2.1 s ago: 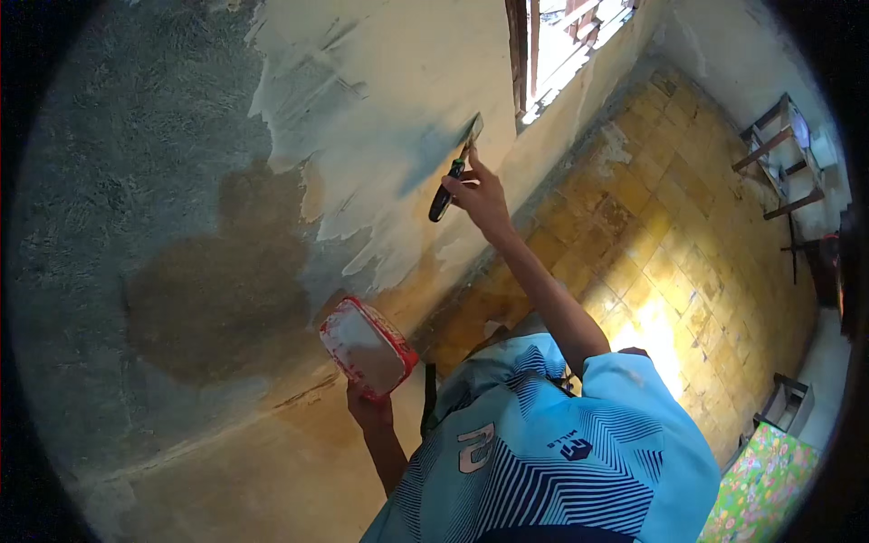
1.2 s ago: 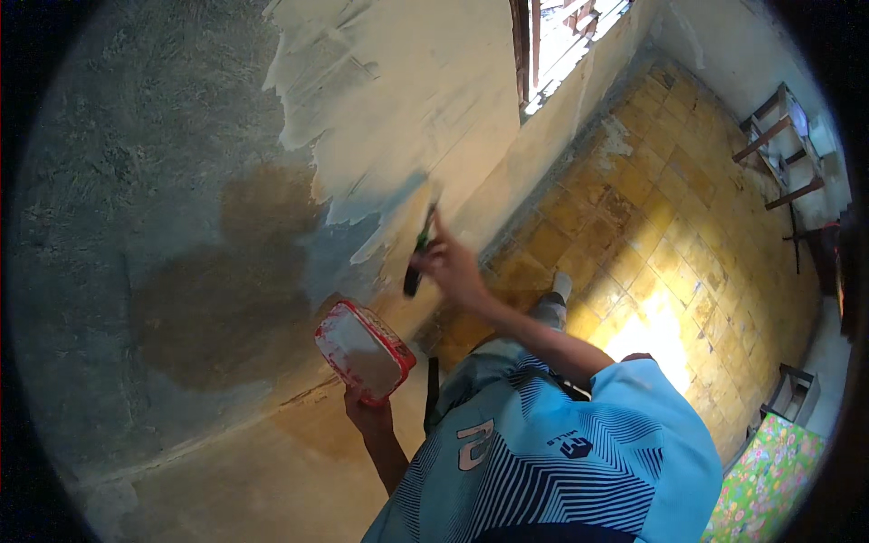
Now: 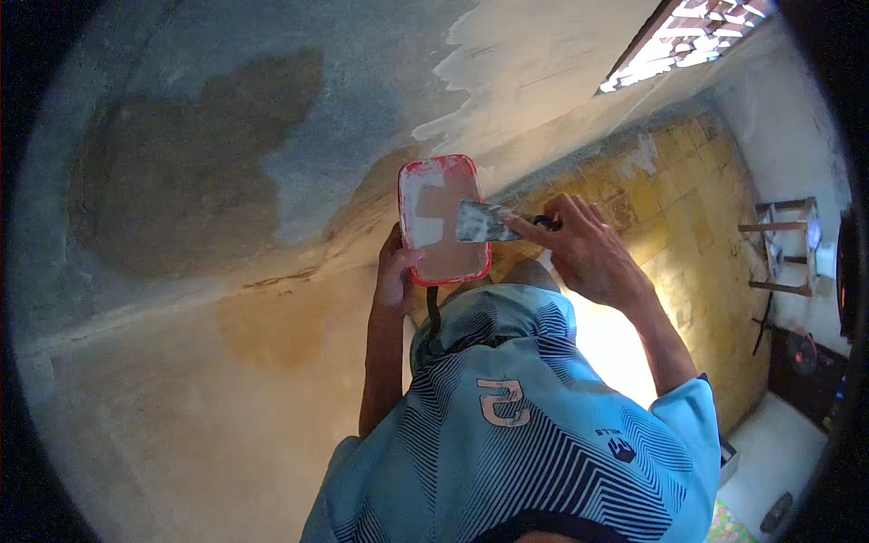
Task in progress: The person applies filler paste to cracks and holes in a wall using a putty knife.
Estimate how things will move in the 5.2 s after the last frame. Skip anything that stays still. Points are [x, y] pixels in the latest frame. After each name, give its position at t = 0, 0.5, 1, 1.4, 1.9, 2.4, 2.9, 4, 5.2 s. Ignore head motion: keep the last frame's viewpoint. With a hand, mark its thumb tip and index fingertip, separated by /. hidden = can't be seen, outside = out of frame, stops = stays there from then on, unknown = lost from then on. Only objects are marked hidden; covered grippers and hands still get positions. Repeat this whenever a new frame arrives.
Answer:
putty knife with black and green handle: [509, 224] [547, 181] [482, 185] [444, 198] [499, 201] [491, 207] [531, 216] [600, 113] [515, 108]
red plastic tub of filler: [444, 220] [467, 209] [468, 213] [462, 220] [466, 209] [467, 210] [471, 203] [486, 193] [384, 240]
left hand: [413, 252]/[416, 217] [451, 238]/[428, 203] [459, 244]/[430, 204] [441, 250]/[428, 206] [447, 251]/[426, 203] [444, 249]/[425, 198] [446, 241]/[442, 196] [463, 217]/[462, 197] [362, 272]/[365, 246]
right hand: [547, 256]/[514, 219] [602, 188]/[563, 173] [473, 148]/[480, 150] [466, 174]/[448, 174] [527, 184]/[522, 183] [523, 203]/[514, 194] [570, 229]/[555, 213] [604, 128]/[597, 112] [487, 116]/[525, 95]

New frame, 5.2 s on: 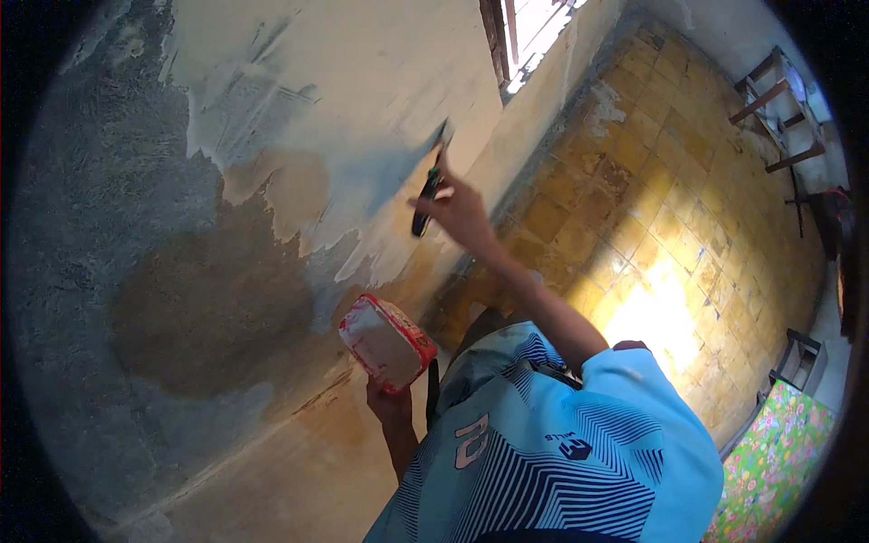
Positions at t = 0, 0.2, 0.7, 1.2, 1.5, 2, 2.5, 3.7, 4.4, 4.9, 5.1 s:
putty knife with black and green handle: [434, 176] [410, 237] [447, 160] [484, 132] [436, 194] [473, 135] [471, 162] [393, 249] [380, 273] [410, 207] [391, 261]
red plastic tub of filler: [387, 342] [379, 359] [373, 364] [368, 364] [369, 364] [373, 358] [369, 359] [368, 369] [353, 380] stops
left hand: [378, 379]/[375, 351] [373, 392]/[370, 367] [367, 398]/[364, 370] [360, 398]/[358, 369] [361, 398]/[357, 368] [363, 394]/[358, 360] [361, 393]/[357, 362] [360, 405]/[357, 373] [343, 413]/[347, 384] stops
right hand: [411, 203]/[440, 154] [393, 270]/[416, 210] [424, 184]/[455, 137] [461, 149]/[485, 121] [420, 226]/[441, 177] [457, 150]/[482, 117] [449, 185]/[479, 138] [383, 286]/[402, 219] [369, 307]/[388, 241] [385, 238]/[420, 186] [375, 286]/[403, 230]

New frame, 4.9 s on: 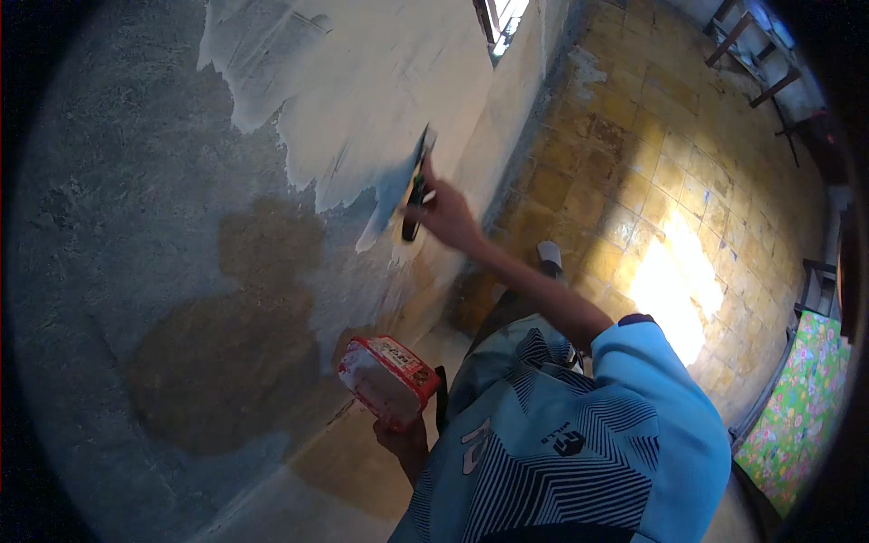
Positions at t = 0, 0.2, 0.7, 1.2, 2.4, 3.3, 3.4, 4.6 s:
putty knife with black and green handle: [420, 181] [410, 237] [407, 270] [553, 236] [527, 253] [525, 273] [526, 275] [561, 281]
red plastic tub of filler: [388, 381] [384, 380] [391, 373] [442, 311] [507, 276] [512, 262] [512, 262] [513, 254]
left hand: [382, 417]/[380, 387] [376, 416]/[374, 386] [385, 410]/[382, 380] [435, 353]/[421, 313] [504, 320]/[469, 276] [515, 301]/[473, 260] [515, 301]/[473, 259] [521, 291]/[470, 261]
right hand: [399, 215]/[427, 158] [397, 267]/[417, 203] [406, 307]/[410, 245] [579, 266]/[552, 222] [549, 238]/[534, 239] [549, 266]/[534, 257] [547, 267]/[532, 258] [570, 265]/[580, 260]

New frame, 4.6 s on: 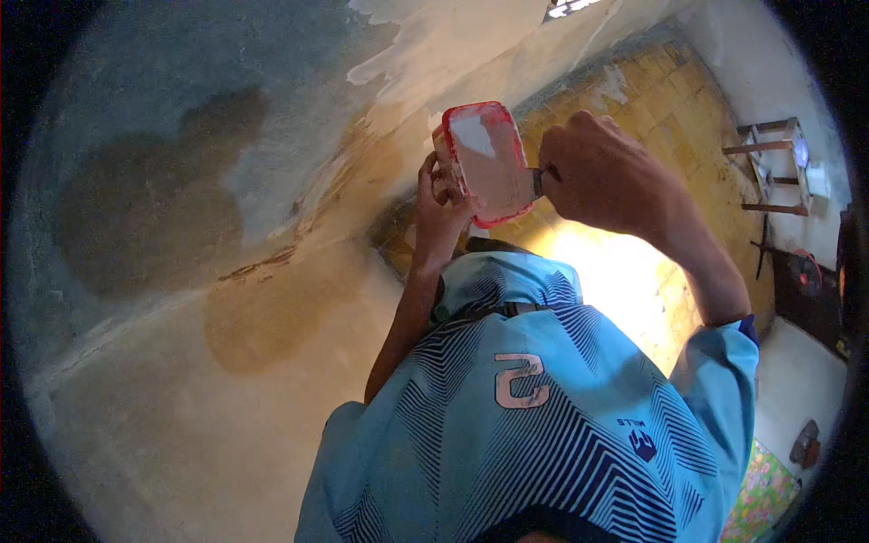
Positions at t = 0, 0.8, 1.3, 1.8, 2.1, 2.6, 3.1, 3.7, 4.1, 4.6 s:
putty knife with black and green handle: [538, 181] [501, 182] [506, 138] [529, 166] [509, 183] [521, 163] [507, 193] [444, 206] [400, 223] [388, 209]
red plastic tub of filler: [485, 164] [474, 156] [481, 164] [470, 160] [474, 160] [478, 166] [463, 173] [392, 192] [363, 208] [351, 222]
left hand: [478, 200]/[439, 156] [464, 191]/[435, 151] [468, 202]/[441, 154] [457, 200]/[433, 153] [461, 200]/[433, 151] [461, 203]/[439, 156] [447, 210]/[428, 164] [374, 225]/[374, 194] [342, 236]/[350, 207] [331, 247]/[339, 222]
right hand: [555, 166]/[563, 171] [528, 198]/[520, 188] [530, 163]/[527, 153] [559, 184]/[536, 169] [536, 185]/[524, 172] [550, 166]/[533, 156] [535, 208]/[521, 190] [474, 225]/[455, 210] [420, 240]/[407, 220] [401, 234]/[395, 209]

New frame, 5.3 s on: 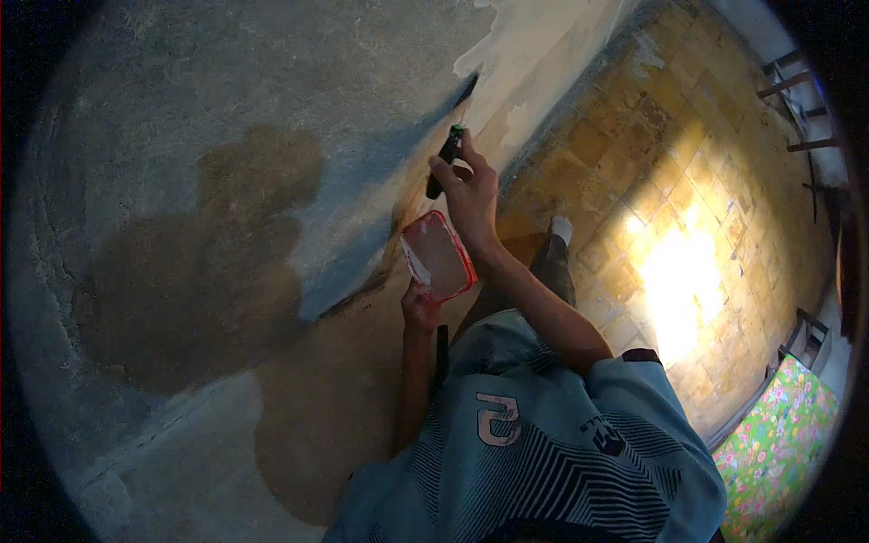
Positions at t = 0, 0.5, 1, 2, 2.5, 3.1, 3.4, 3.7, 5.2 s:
putty knife with black and green handle: [456, 134] [418, 165] [457, 135] [470, 125] [422, 194] [422, 204] [468, 118] [401, 209] [625, 143]
red plastic tub of filler: [437, 257] [441, 271] [440, 265] [441, 265] [431, 282] [438, 286] [444, 270] [447, 275] [519, 188]
left hand: [415, 297]/[424, 265] [416, 309]/[423, 277] [424, 294]/[427, 273] [427, 293]/[428, 274] [424, 304]/[426, 284] [430, 295]/[433, 280] [426, 304]/[430, 281] [426, 298]/[428, 279] [506, 217]/[481, 188]
right hand: [440, 161]/[467, 136] [390, 201]/[431, 160] [431, 164]/[467, 127] [440, 158]/[472, 123] [413, 222]/[436, 174] [414, 237]/[433, 196] [442, 151]/[473, 110] [396, 249]/[408, 206] [641, 140]/[621, 134]

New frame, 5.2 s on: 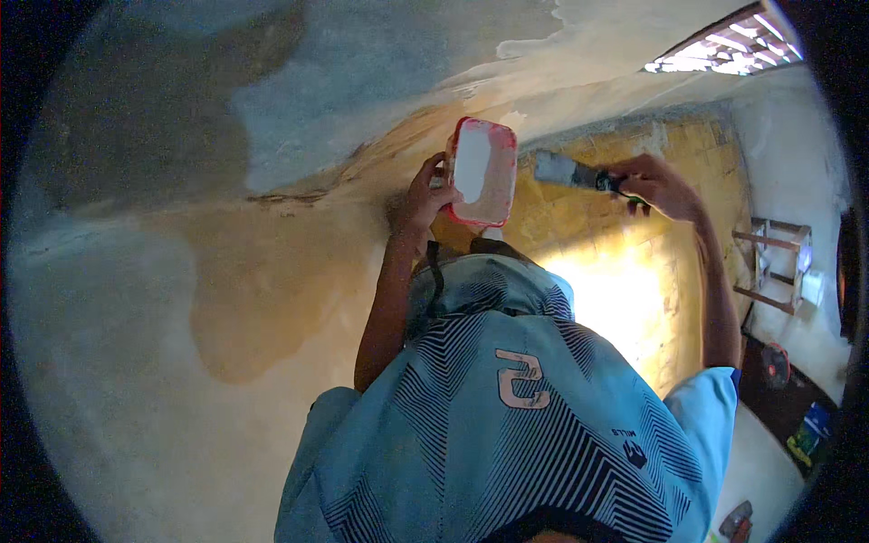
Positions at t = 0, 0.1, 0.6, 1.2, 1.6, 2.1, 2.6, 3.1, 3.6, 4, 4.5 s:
putty knife with black and green handle: [597, 179] [575, 149] [544, 159] [510, 170] [482, 180] [549, 121] [569, 163] [572, 177] [569, 196] [565, 189] [508, 154]
red plastic tub of filler: [482, 171] [488, 171] [499, 194] [500, 202] [480, 189] [459, 168] [459, 160] [463, 155] [465, 153] [462, 153] [399, 194]
left hand: [458, 190]/[448, 156] [467, 188]/[455, 156] [492, 184]/[478, 157] [487, 182]/[481, 160] [473, 191]/[468, 175] [431, 191]/[436, 171] [427, 174]/[441, 165] [431, 176]/[446, 154] [436, 175]/[446, 147] [436, 176]/[442, 149] [372, 216]/[387, 195]
right hand: [614, 183]/[597, 171] [603, 161]/[585, 142] [491, 169]/[484, 156] [479, 208]/[477, 193] [482, 165]/[485, 152] [571, 107]/[569, 114] [598, 158]/[587, 163] [598, 175]/[590, 177] [595, 194]/[586, 196] [593, 188]/[580, 191] [521, 179]/[515, 162]

